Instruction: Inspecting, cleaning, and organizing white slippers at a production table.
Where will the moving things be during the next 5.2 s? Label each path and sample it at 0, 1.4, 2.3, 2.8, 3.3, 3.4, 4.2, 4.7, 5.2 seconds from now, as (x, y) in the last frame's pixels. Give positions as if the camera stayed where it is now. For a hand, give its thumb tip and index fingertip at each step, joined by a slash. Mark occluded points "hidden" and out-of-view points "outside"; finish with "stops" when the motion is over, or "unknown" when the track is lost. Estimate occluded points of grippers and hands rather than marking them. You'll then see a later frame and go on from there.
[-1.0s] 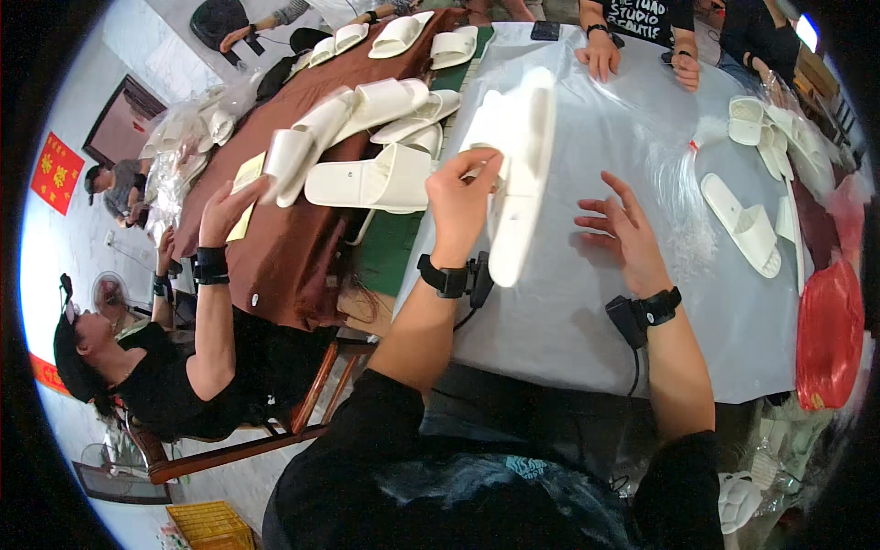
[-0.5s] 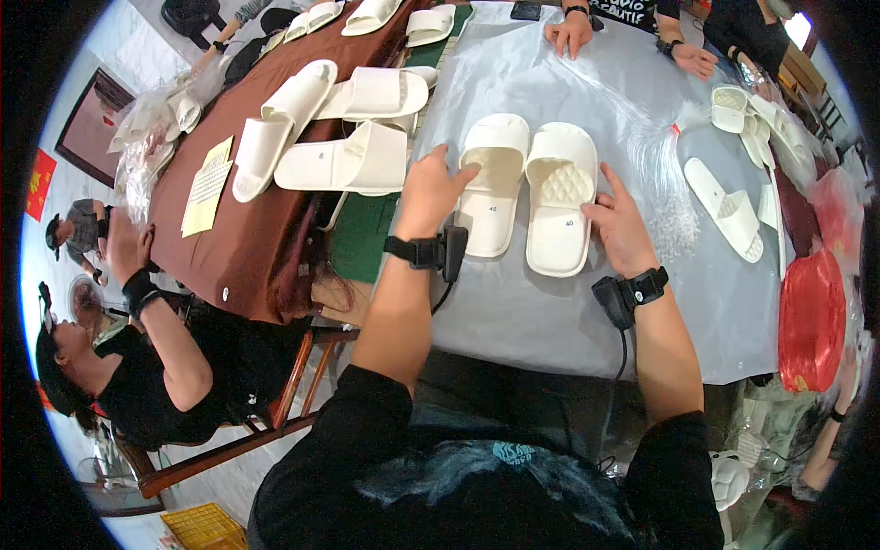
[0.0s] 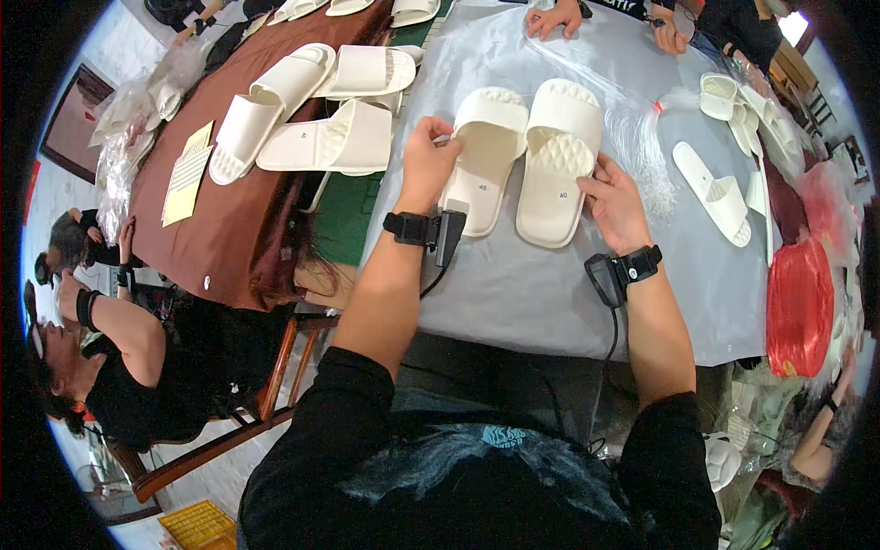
white slide slipper: (481, 159) (507, 124) (508, 123) (499, 125) (476, 116) (470, 111) (506, 120) (479, 99) (451, 79)
white slide slipper: (558, 161) (586, 133) (584, 133) (575, 134) (547, 156) (524, 163) (555, 154) (533, 150) (482, 128)
left hand: (455, 144)/(450, 132) (479, 136)/(481, 111) (482, 133)/(482, 109) (477, 134)/(477, 111) (472, 157)/(483, 147) (466, 161)/(477, 152) (515, 184)/(518, 173) (510, 178)/(510, 162) (452, 124)/(481, 126)
right hand: (581, 179)/(584, 150) (601, 165)/(607, 133) (604, 163)/(606, 133) (587, 164)/(603, 125) (555, 175)/(543, 160) (533, 175)/(520, 160) (579, 159)/(573, 136) (525, 184)/(573, 118) (501, 199)/(526, 136)

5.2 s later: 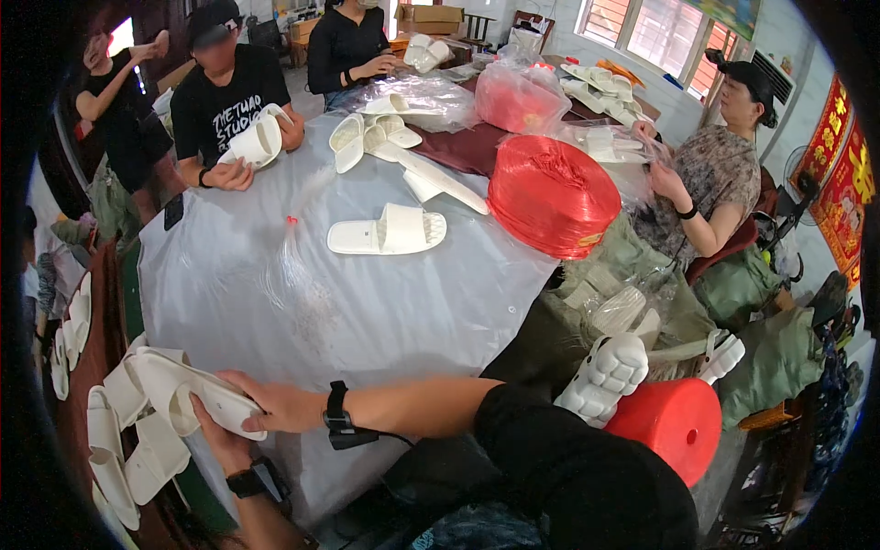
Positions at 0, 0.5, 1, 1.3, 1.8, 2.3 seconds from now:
white slide slipper: (162, 360) (158, 339) (155, 384) (148, 301) (583, 91) (621, 143)
white slide slipper: (193, 392) (179, 389) (171, 424) (187, 368) (559, 94) (596, 138)
left hand: (187, 393)/(206, 371) (206, 413)/(223, 375) (205, 420)/(221, 373) (248, 430)/(242, 375) (261, 387)/(266, 379) (244, 392)/(247, 385)
right hand: (244, 424)/(219, 367) (240, 416)/(227, 379) (245, 438)/(229, 402) (247, 383)/(246, 365) (566, 112)/(565, 123) (597, 142)/(599, 149)

